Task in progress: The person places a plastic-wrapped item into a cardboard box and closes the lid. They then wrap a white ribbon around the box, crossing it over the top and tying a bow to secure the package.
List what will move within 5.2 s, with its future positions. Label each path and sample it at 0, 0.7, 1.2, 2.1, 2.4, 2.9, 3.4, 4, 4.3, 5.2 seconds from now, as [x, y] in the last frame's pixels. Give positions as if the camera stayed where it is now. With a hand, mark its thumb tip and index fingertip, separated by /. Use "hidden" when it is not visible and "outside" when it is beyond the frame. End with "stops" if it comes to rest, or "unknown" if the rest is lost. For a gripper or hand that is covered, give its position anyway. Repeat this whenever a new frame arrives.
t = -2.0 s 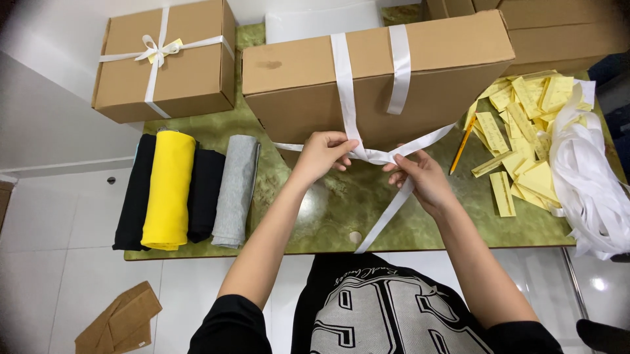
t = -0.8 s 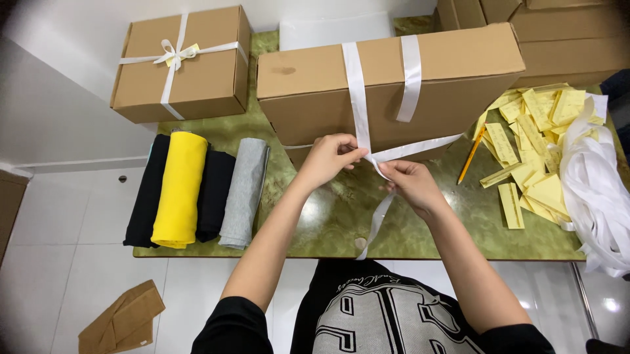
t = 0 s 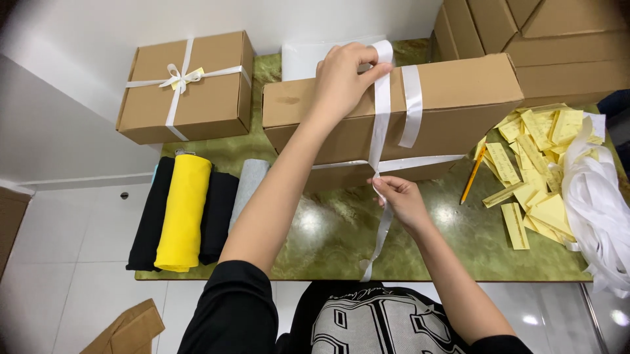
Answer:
brown cardboard box: [390, 118] [390, 118] [390, 118] [390, 118] [384, 118] [372, 103] [387, 114] [377, 190] [387, 203] [375, 162]
white satin ribbon: [377, 165] [374, 163] [372, 164] [373, 165] [372, 164] [370, 149] [372, 145] [340, 226] [361, 203] [371, 144]
left hand: [389, 65]/[365, 79] [377, 75]/[387, 73] [366, 92]/[410, 60] [403, 89]/[389, 61] [387, 129]/[392, 54] [364, 88]/[338, 51] [366, 71]/[345, 76] [343, 220]/[369, 135] [365, 238]/[389, 183] [385, 227]/[399, 224]
right hand: [374, 181]/[368, 183] [368, 174]/[364, 184] [365, 175]/[362, 174] [368, 175]/[364, 184] [362, 180]/[360, 185] [369, 195]/[366, 191] [384, 177]/[375, 178] [450, 157]/[414, 127] [413, 87]/[385, 88] [398, 174]/[385, 181]

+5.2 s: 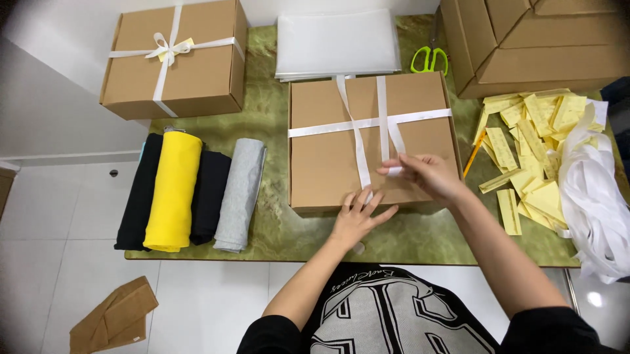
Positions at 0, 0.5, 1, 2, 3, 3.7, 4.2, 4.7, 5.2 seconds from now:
brown cardboard box: [372, 143] [373, 137] [372, 140] [370, 140] [385, 174] stops
white satin ribbon: [369, 124] [383, 120] [382, 117] [380, 127] [366, 126] [371, 148] [380, 169] [381, 177] [382, 191]
left hand: [380, 209]/[394, 206] [376, 194]/[383, 181] [378, 193]/[384, 183] [373, 181]/[353, 150] [366, 156]/[360, 157] [372, 174]/[365, 174] [376, 193]/[369, 190] [372, 192]/[366, 188] [373, 205]/[367, 203]
right hand: [396, 155]/[383, 163] [386, 222]/[377, 231] [437, 124]/[459, 99] [419, 123]/[417, 101] [376, 72]/[369, 70] [383, 91]/[373, 92] [386, 121]/[375, 119] [407, 193]/[392, 184] [384, 254]/[383, 256]

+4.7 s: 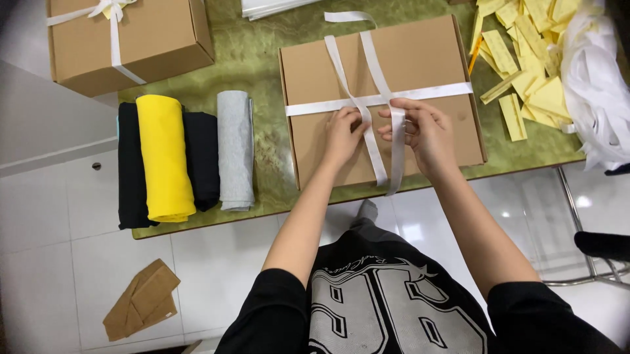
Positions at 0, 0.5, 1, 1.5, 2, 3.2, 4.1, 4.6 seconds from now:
brown cardboard box: [380, 104] [380, 104] [380, 104] [351, 120] [348, 123] [358, 111] [367, 111] [365, 115]
white satin ribbon: [379, 101] [382, 118] [373, 136] [340, 131] [329, 118] [336, 117] [346, 113] [349, 116]
left hand: [370, 124]/[364, 122] [374, 137]/[367, 136] [372, 153]/[364, 152] [338, 118]/[334, 116] [278, 3]/[282, 2] [267, 148]/[255, 128] [270, 134]/[269, 123] [269, 134]/[270, 128]
right hand: [410, 110]/[393, 105] [393, 182]/[392, 185] [384, 211]/[384, 217] [364, 207]/[365, 215] [364, 193]/[362, 205] [368, 192]/[364, 198] stops

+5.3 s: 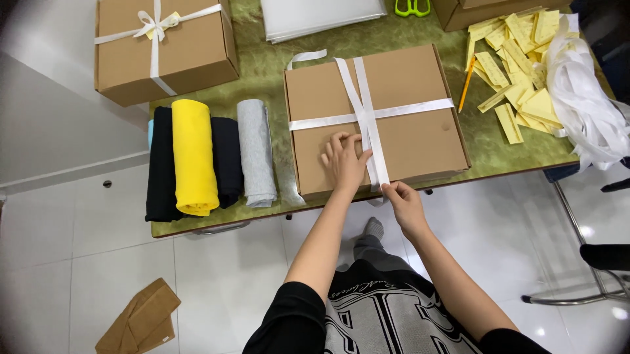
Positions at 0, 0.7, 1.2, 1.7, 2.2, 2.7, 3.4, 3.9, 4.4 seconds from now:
white satin ribbon: [367, 116] [367, 116] [363, 113] [365, 112] [366, 110] [376, 102] [363, 116] stops
left hand: [372, 151]/[358, 140] [369, 148]/[361, 148] [364, 141]/[360, 142] [364, 135]/[352, 123] [374, 116]/[366, 102] [386, 87]/[384, 89] [363, 115]/[361, 112] [372, 128]/[371, 126] [369, 135]/[367, 121]
right hand: [381, 184]/[381, 194] [380, 201]/[378, 209] [482, 41]/[467, 44] [386, 47]/[381, 54] [380, 42]/[379, 48] [381, 80]/[373, 77] [373, 78]/[375, 78] [379, 70]/[382, 70] [376, 86]/[377, 84]

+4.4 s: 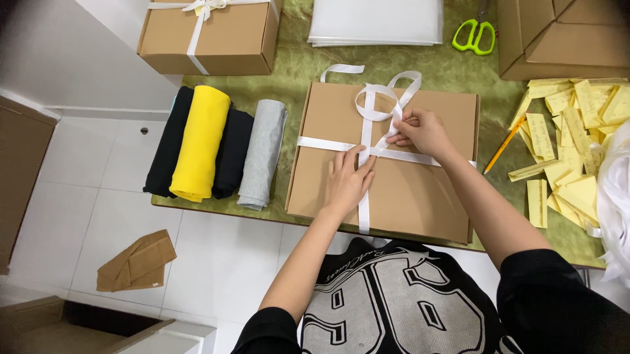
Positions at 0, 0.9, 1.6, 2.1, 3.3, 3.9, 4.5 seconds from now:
white satin ribbon: [372, 151] [372, 153] [383, 161] [378, 160] [369, 158] [367, 165] [361, 169]
left hand: [371, 173]/[373, 158] [368, 173]/[366, 173] [361, 223]/[364, 199] [363, 221]/[364, 196] [353, 187]/[349, 174] [350, 245]/[345, 229] [364, 224]/[363, 212]
right hand: [393, 124]/[397, 122] [381, 173]/[377, 163] [370, 246]/[370, 239] [366, 292]/[361, 292] [348, 229]/[349, 227] [365, 203]/[363, 196] [352, 267]/[356, 260]

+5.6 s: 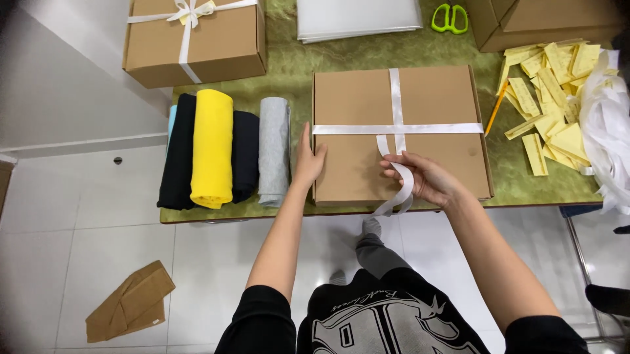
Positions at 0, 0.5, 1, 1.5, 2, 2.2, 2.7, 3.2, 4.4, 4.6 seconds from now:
left hand: [324, 144]/[307, 123] [316, 144]/[311, 130] [353, 129]/[347, 111] [395, 89]/[396, 71] [392, 91]/[387, 95] [402, 49]/[398, 55] [400, 106]/[388, 103] [402, 94]/[394, 97] [411, 143]/[400, 139] [410, 142]/[400, 138]
right hand: [401, 153]/[384, 158] [396, 147]/[380, 152] [391, 138]/[378, 140] [394, 126]/[396, 116] [396, 49]/[396, 50] [391, 92]/[390, 96] [401, 41]/[397, 46] [396, 108]/[397, 104] stops

